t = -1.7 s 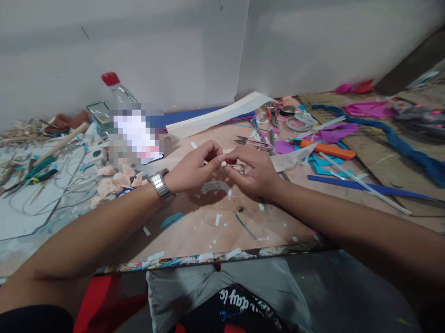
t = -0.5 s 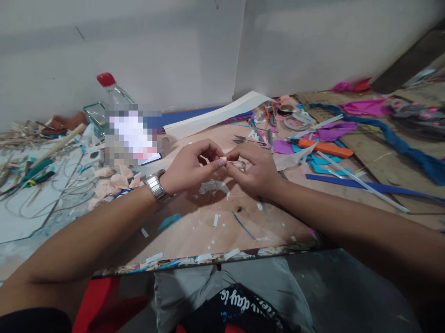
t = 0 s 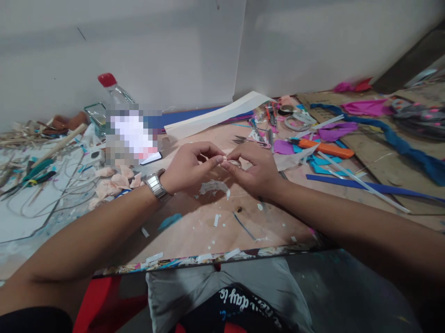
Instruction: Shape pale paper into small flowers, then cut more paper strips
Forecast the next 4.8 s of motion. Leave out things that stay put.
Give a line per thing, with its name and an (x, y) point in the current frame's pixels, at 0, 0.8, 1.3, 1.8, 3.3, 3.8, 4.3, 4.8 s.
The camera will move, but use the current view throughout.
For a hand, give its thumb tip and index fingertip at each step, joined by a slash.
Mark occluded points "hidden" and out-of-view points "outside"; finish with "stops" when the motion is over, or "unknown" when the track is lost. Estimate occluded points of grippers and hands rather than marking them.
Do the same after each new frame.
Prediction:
left hand: (227, 158)/(224, 159) (224, 153)/(223, 157) (225, 153)/(222, 157) (231, 160)/(229, 157) (227, 158)/(231, 159) (223, 150)/(216, 163) stops
right hand: (222, 164)/(227, 165) (221, 164)/(228, 157) (225, 161)/(228, 162) (224, 160)/(230, 161) (225, 161)/(221, 156) (228, 159)/(227, 155) stops

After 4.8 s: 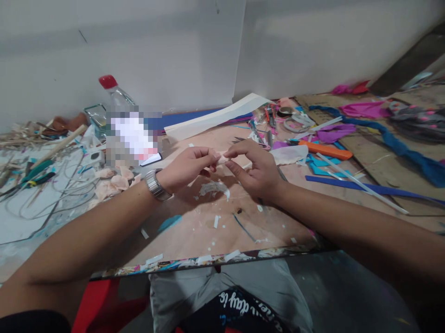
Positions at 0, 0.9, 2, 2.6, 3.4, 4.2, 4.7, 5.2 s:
left hand: (224, 156)/(216, 166) (227, 162)/(224, 162) (224, 156)/(226, 159) (227, 158)/(225, 163) (226, 160)/(226, 165) (228, 161)/(223, 162) stops

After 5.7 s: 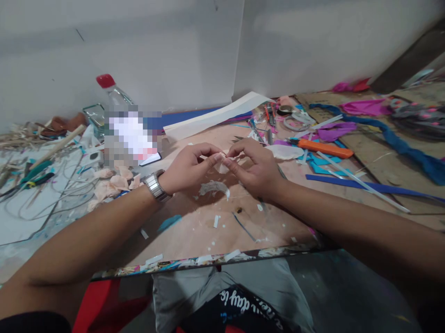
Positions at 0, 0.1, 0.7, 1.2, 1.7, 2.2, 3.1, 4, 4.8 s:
left hand: (226, 155)/(225, 161) (227, 155)/(224, 163) (228, 152)/(224, 164) (230, 166)/(217, 170) (225, 160)/(214, 166) (221, 152)/(217, 164) (215, 147)/(212, 157) (225, 156)/(221, 158) (230, 160)/(224, 164)
right hand: (223, 161)/(230, 160) (224, 162)/(229, 160) (226, 162)/(223, 157) (230, 157)/(229, 152) (231, 154)/(231, 150) (233, 153)/(232, 150) (227, 159)/(225, 155) (224, 163)/(226, 158) (224, 165)/(217, 160)

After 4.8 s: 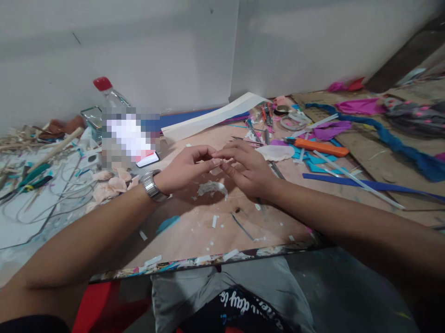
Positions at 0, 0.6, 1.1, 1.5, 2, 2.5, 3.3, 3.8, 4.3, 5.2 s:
left hand: (227, 161)/(221, 165) (222, 153)/(216, 152) (217, 155)/(215, 152) (213, 148)/(214, 152) (222, 160)/(218, 154) (222, 161)/(219, 155) (222, 159)/(217, 160) (226, 159)/(218, 164) (225, 162)/(219, 167) (223, 158)/(217, 167)
right hand: (221, 165)/(215, 160) (224, 161)/(222, 156) (224, 163)/(222, 157) (221, 165)/(220, 160) (219, 165)/(217, 161) (218, 164)/(220, 162) (217, 165)/(221, 163) (217, 165)/(224, 164) stops

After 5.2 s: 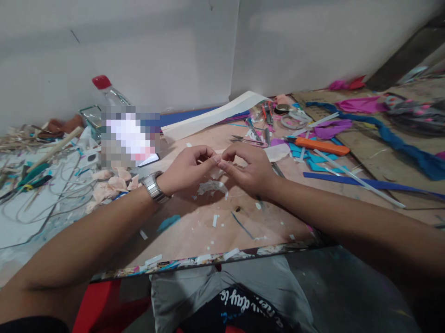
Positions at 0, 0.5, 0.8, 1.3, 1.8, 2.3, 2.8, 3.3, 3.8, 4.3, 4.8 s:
right hand: (219, 164)/(225, 164) (219, 165)/(225, 164) (218, 164)/(224, 165) (219, 165)/(224, 165) (218, 165)/(223, 165) (218, 165)/(224, 165) (219, 163)/(222, 163) (218, 163)/(225, 162) (218, 164)/(226, 161) (221, 164)/(215, 159) (223, 168)/(223, 165)

